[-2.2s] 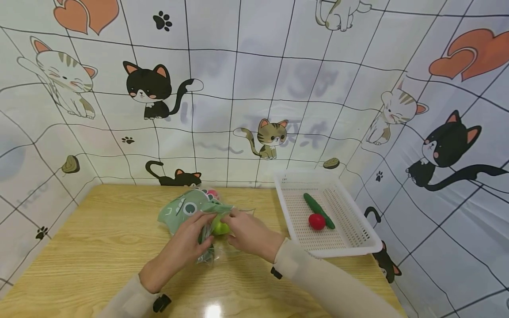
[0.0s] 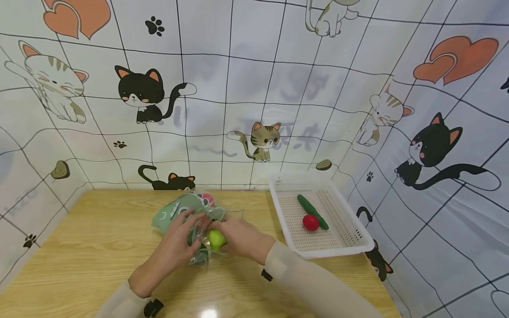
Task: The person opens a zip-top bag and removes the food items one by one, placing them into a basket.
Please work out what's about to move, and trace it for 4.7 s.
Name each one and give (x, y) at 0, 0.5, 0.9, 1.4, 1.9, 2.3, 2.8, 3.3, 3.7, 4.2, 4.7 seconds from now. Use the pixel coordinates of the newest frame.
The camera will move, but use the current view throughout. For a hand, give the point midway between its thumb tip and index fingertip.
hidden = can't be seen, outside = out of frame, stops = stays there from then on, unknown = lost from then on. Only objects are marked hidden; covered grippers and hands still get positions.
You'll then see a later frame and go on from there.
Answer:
light green apple: (216, 238) (224, 234) (226, 232) (233, 221) (252, 207) (270, 197) (284, 188) (289, 185) (288, 185) (285, 190) (283, 196)
right hand: (217, 241) (224, 236) (226, 233) (234, 225) (252, 210) (270, 198) (284, 188) (289, 186) (289, 186) (286, 192) (285, 197)

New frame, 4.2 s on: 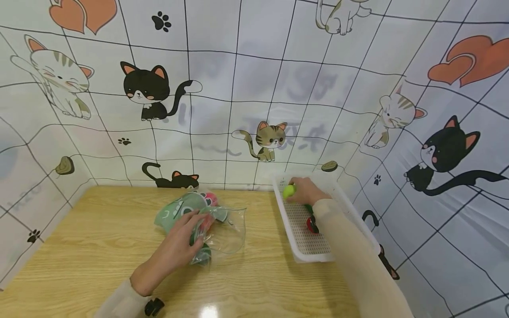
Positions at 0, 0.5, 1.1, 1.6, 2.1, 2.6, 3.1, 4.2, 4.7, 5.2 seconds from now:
light green apple: (290, 192) (288, 197) (292, 202) (299, 204) stops
right hand: (290, 193) (289, 198) (292, 196) (290, 191) (277, 190) (260, 204) (233, 228) (207, 252) (206, 256) (204, 251)

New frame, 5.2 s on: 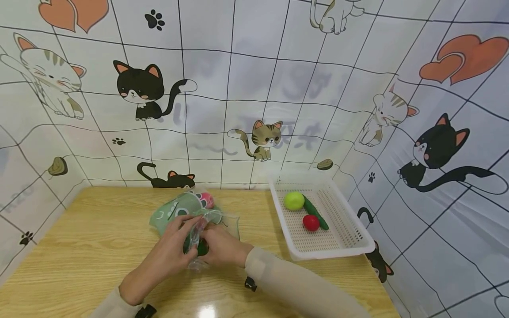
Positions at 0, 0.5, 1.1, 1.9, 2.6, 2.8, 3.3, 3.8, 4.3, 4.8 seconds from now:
dark green lime: (200, 246) (207, 246) (215, 240) (228, 227) (246, 214) (252, 212) (274, 202) (290, 197) (289, 204) (289, 210)
right hand: (200, 251) (208, 249) (216, 242) (230, 228) (248, 217) (253, 213) (274, 204) (292, 199) (294, 208) (294, 217)

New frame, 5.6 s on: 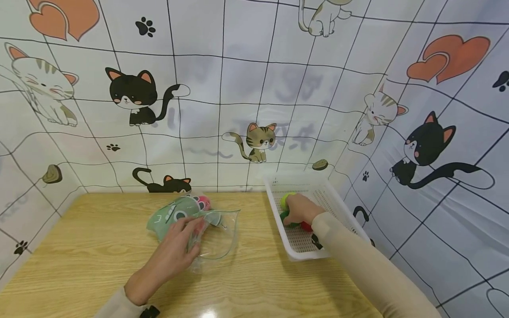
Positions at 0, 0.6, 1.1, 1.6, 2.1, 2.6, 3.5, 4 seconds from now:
left hand: (203, 231) (203, 231) (202, 231) (202, 231) (204, 230) (198, 222) (189, 225) (187, 224)
right hand: (289, 220) (286, 204) (274, 199) (259, 203) (237, 215) (217, 233) (201, 232) (200, 228)

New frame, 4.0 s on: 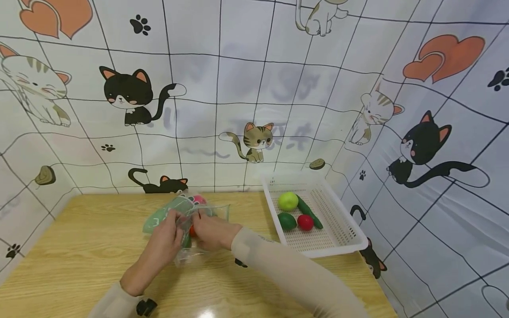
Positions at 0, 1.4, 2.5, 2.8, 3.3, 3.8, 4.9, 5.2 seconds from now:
orange-red tomato: (192, 231) (195, 233) (205, 235) (209, 233) (217, 228) (240, 215) (302, 216) (317, 221)
left hand: (184, 224) (189, 228) (194, 227) stops
right hand: (198, 229) (196, 235) (203, 233) (210, 234) (218, 230) (239, 217) (303, 220) (319, 226)

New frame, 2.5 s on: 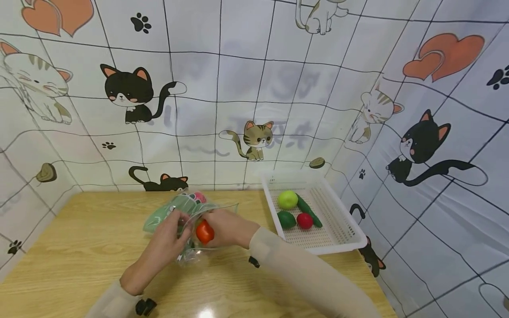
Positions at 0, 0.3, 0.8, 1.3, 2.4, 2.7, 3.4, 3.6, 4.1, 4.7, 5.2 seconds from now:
orange-red tomato: (204, 232) (209, 230) (216, 225) (239, 213) (301, 214) (316, 219) (320, 230) (321, 232) stops
right hand: (203, 230) (210, 231) (217, 228) (239, 215) (302, 218) (319, 224) (326, 235) (326, 235) (320, 225) (290, 210) (253, 223)

